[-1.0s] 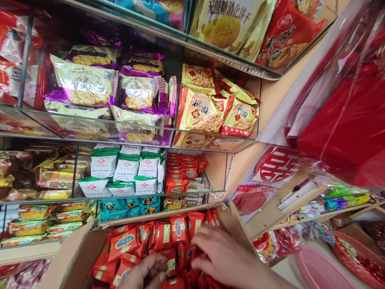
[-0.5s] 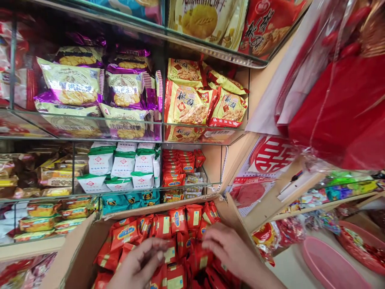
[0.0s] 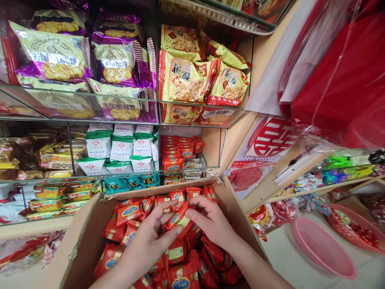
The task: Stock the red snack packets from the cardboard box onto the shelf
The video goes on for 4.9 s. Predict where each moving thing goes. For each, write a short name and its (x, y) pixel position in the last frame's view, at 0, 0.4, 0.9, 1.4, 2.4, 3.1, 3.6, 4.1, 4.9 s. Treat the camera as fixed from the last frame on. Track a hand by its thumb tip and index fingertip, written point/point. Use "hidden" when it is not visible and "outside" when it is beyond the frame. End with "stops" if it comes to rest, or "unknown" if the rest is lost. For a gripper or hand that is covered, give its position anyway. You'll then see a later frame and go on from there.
red snack packet: (179, 221) (177, 211) (173, 218) (197, 155) hidden hidden hidden hidden hidden
red snack packet: hidden hidden hidden (162, 231) (162, 231) (162, 231) (162, 231) (162, 231) (170, 212)
left hand: (181, 226)/(178, 203) (164, 208)/(169, 197) (168, 219)/(163, 194) (141, 208)/(146, 198) (127, 209)/(130, 203) (127, 209)/(130, 204) (139, 230)/(148, 210) (141, 242)/(144, 244) (163, 217)/(157, 209)
right hand: (187, 213)/(186, 208) (190, 226)/(183, 223) (182, 219)/(182, 195) (201, 164)/(205, 154) (192, 146)/(194, 145) (185, 158)/(190, 155) (167, 233)/(172, 220) (173, 265)/(168, 249) (180, 217)/(182, 204)

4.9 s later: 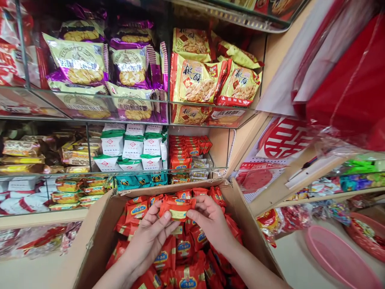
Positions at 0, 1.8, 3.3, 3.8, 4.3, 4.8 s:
red snack packet: (177, 209) (184, 196) hidden hidden hidden hidden
red snack packet: hidden hidden hidden hidden (181, 225) (193, 183)
right hand: (187, 213)/(189, 202) (187, 199)/(187, 187) (195, 246)/(192, 233) (196, 248)/(197, 237) (186, 211)/(186, 214) (199, 189)/(200, 178)

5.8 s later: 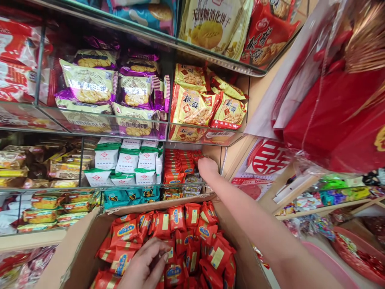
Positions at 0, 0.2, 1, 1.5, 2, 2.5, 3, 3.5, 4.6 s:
red snack packet: hidden hidden (169, 248) (198, 179) (194, 165) (190, 170) (191, 167) (191, 174) (190, 175)
left hand: (168, 256)/(172, 256) (165, 265)/(168, 262) (165, 242)/(163, 232) (164, 244)/(163, 236) (167, 254)/(168, 249) (170, 256)/(171, 257) stops
right hand: (201, 163)/(201, 164) (196, 168)/(198, 168) (181, 231)/(180, 243) (202, 189)/(199, 184) (194, 174)/(193, 168) (189, 178)/(191, 171) (191, 170)/(194, 165) (193, 178)/(195, 169) (192, 182)/(193, 175)

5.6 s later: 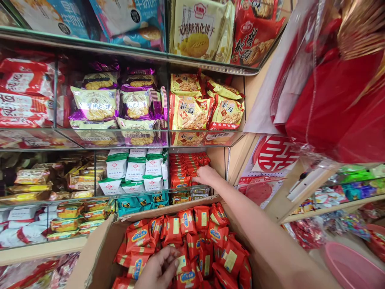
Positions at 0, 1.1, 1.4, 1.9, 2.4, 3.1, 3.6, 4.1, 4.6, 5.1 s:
red snack packet: (194, 171) (195, 179) (195, 179) (195, 179) (195, 179) (195, 179) hidden hidden hidden hidden
red snack packet: (181, 260) (171, 245) (169, 241) (170, 239) (175, 244) (205, 167) (200, 177) (198, 177) stops
left hand: (179, 257)/(182, 260) (169, 253)/(162, 225) (168, 248)/(156, 219) (163, 243)/(164, 225) (165, 243)/(166, 234) (179, 258)/(183, 252) (179, 258)/(183, 254) unknown
right hand: (192, 180)/(198, 178) (193, 177)/(191, 167) (174, 213)/(175, 193) (180, 224)/(178, 219) (175, 238)/(177, 224) (203, 169)/(204, 160) (204, 181)/(204, 173) (202, 182)/(199, 170) (201, 180)/(198, 171) (212, 283)/(212, 268)

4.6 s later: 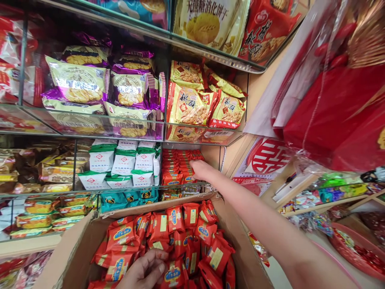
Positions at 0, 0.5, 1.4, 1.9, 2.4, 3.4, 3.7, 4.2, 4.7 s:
red snack packet: hidden hidden (171, 258) (171, 251) (193, 178) (188, 179) (190, 182) stops
red snack packet: (191, 214) (191, 214) (191, 214) (191, 214) (191, 214) (191, 214) (191, 214) (190, 216) (167, 252)
left hand: (166, 263)/(170, 261) (167, 265)/(170, 264) (165, 254)/(165, 241) (165, 254)/(154, 251) (161, 252)/(159, 241) (165, 258)/(166, 257) (158, 255)/(159, 251) (159, 254)/(160, 250) (160, 252)/(161, 236)
right hand: (194, 179)/(191, 169) (199, 286)/(199, 270) (179, 234)/(177, 233) (172, 259)/(173, 239) (204, 175)/(193, 173) (189, 179)/(189, 179) (190, 182)/(187, 183) (192, 228)/(191, 208) (177, 278)/(168, 232)

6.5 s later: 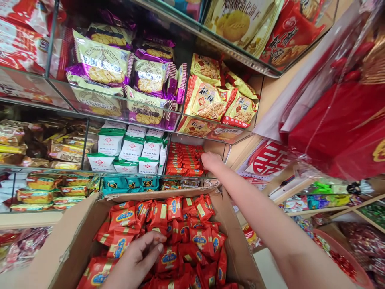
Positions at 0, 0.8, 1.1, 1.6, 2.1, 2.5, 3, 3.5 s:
left hand: (166, 244)/(167, 246) (167, 250)/(167, 254) (167, 251)/(167, 255) (166, 254)/(168, 257) stops

